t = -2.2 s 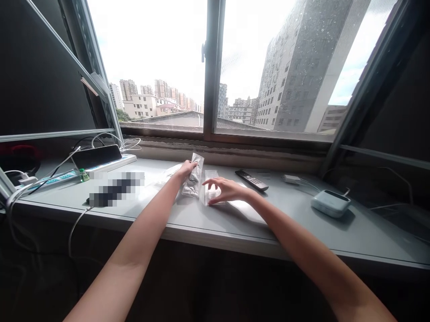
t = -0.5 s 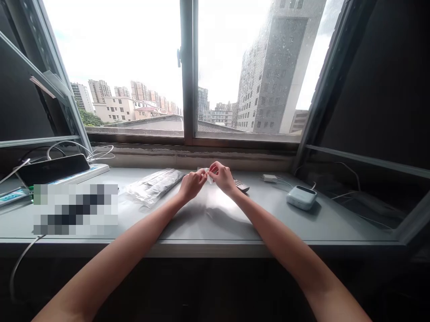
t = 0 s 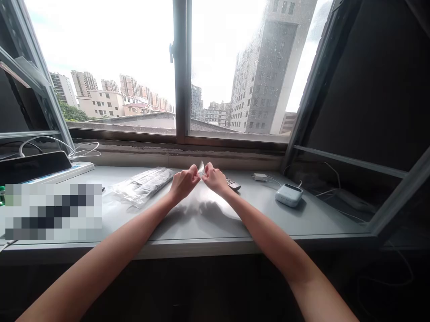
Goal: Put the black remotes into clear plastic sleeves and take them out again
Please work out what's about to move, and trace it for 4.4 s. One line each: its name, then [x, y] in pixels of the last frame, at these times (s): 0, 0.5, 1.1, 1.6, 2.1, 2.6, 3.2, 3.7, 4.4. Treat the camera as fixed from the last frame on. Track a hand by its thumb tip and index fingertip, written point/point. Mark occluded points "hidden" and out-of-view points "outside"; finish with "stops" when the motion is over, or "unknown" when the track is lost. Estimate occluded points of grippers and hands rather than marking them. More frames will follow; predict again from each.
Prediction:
clear plastic sleeve: [202, 173] [203, 169] [198, 172] [197, 168] [203, 170] [185, 164] [174, 163] [175, 164] [178, 163]
left hand: [197, 176]/[196, 176] [196, 177]/[196, 179] [199, 179]/[197, 184] [193, 180]/[196, 183] [201, 171]/[196, 183] [177, 157]/[197, 160] [165, 157]/[182, 158] [168, 154]/[181, 156] [165, 157]/[180, 154]
right hand: [204, 176]/[204, 173] [199, 177]/[201, 173] [203, 179]/[203, 177] [204, 177]/[201, 176] [210, 169]/[208, 167] [198, 174]/[192, 169] [197, 176]/[187, 172] [198, 177]/[188, 173] [201, 177]/[192, 174]

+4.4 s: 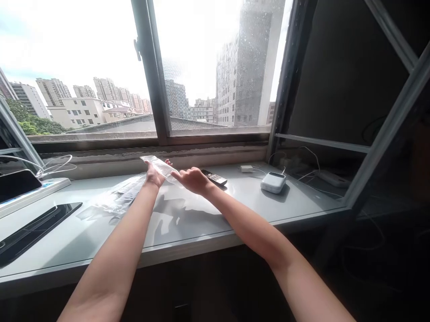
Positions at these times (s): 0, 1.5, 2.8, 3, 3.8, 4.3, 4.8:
black remote control: [214, 178] [214, 178] [184, 173] [181, 173] [169, 172] [171, 174] [166, 171]
clear plastic sleeve: [160, 166] [163, 167] [142, 171] [143, 171] [144, 168] [145, 161] [143, 164]
left hand: [145, 161]/[162, 156] [154, 158]/[166, 155] [123, 172]/[139, 162] unknown
right hand: [185, 177]/[175, 175] [181, 177]/[171, 173] [190, 180]/[182, 171] [188, 180]/[182, 170] [178, 181]/[178, 163] [180, 192]/[172, 164] [181, 186]/[174, 166]

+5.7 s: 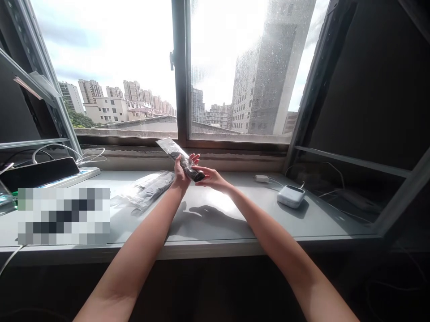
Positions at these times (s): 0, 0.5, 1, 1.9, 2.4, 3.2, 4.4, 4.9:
black remote control: [187, 167] [188, 169] [186, 170] [187, 165] [180, 167] [190, 182] [171, 189] [171, 189]
clear plastic sleeve: [177, 157] [179, 158] [175, 161] [187, 165] [183, 168] [193, 184] [168, 191] [168, 191]
left hand: [179, 156]/[192, 153] [178, 156]/[191, 152] [166, 152]/[179, 149] [181, 155]/[195, 153] [162, 150]/[168, 147] [180, 167]/[176, 166] [200, 182]/[205, 182] [202, 182]/[204, 186]
right hand: [194, 186]/[190, 168] [197, 186]/[191, 169] [202, 189]/[193, 173] [203, 180]/[196, 169] [200, 185]/[195, 176] [198, 189]/[195, 184] [219, 186]/[217, 184] [219, 186]/[216, 184]

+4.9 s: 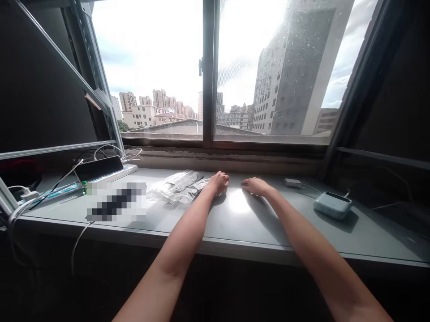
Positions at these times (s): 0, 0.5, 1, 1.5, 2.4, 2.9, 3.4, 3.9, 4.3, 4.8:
black remote control: [200, 188] [200, 188] [200, 188] [200, 188] [200, 188] [202, 183] [207, 176] [212, 169] [211, 166] [208, 166]
clear plastic sleeve: [197, 190] [197, 190] [197, 190] [197, 190] [197, 190] [201, 183] [207, 176] [214, 170] [211, 167] [208, 166]
left hand: [225, 182]/[226, 186] [219, 180]/[226, 176] [221, 183]/[226, 170] [221, 183]/[227, 170] [206, 182]/[206, 179] [209, 183]/[211, 180] unknown
right hand: [242, 187]/[239, 185] [242, 187]/[238, 184] [240, 187]/[236, 185] [237, 188]/[231, 184] [236, 188]/[230, 186] [236, 189]/[230, 186] [236, 189]/[230, 187] [234, 169]/[229, 169] [231, 165]/[228, 167] [232, 164]/[230, 165]

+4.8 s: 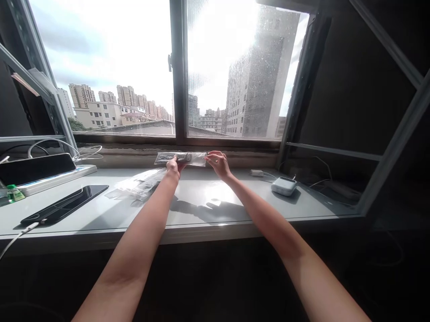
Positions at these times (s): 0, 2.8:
black remote control: [181, 159] [190, 157]
clear plastic sleeve: [181, 159] [190, 157]
left hand: [176, 157]/[179, 154] [165, 154]/[172, 151]

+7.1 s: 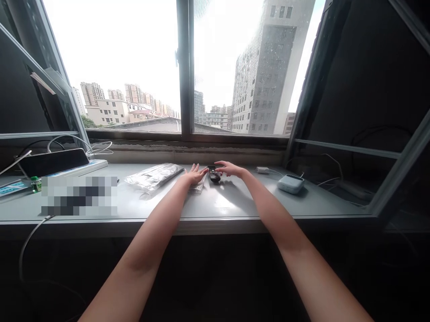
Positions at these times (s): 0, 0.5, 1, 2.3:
black remote control: [165, 176] [165, 176] [162, 178] [173, 152]
clear plastic sleeve: [162, 179] [162, 179] [159, 181] [175, 154]
left hand: [206, 173]/[206, 169] [202, 175]/[201, 170] [181, 181]/[177, 170] [167, 146]/[163, 150]

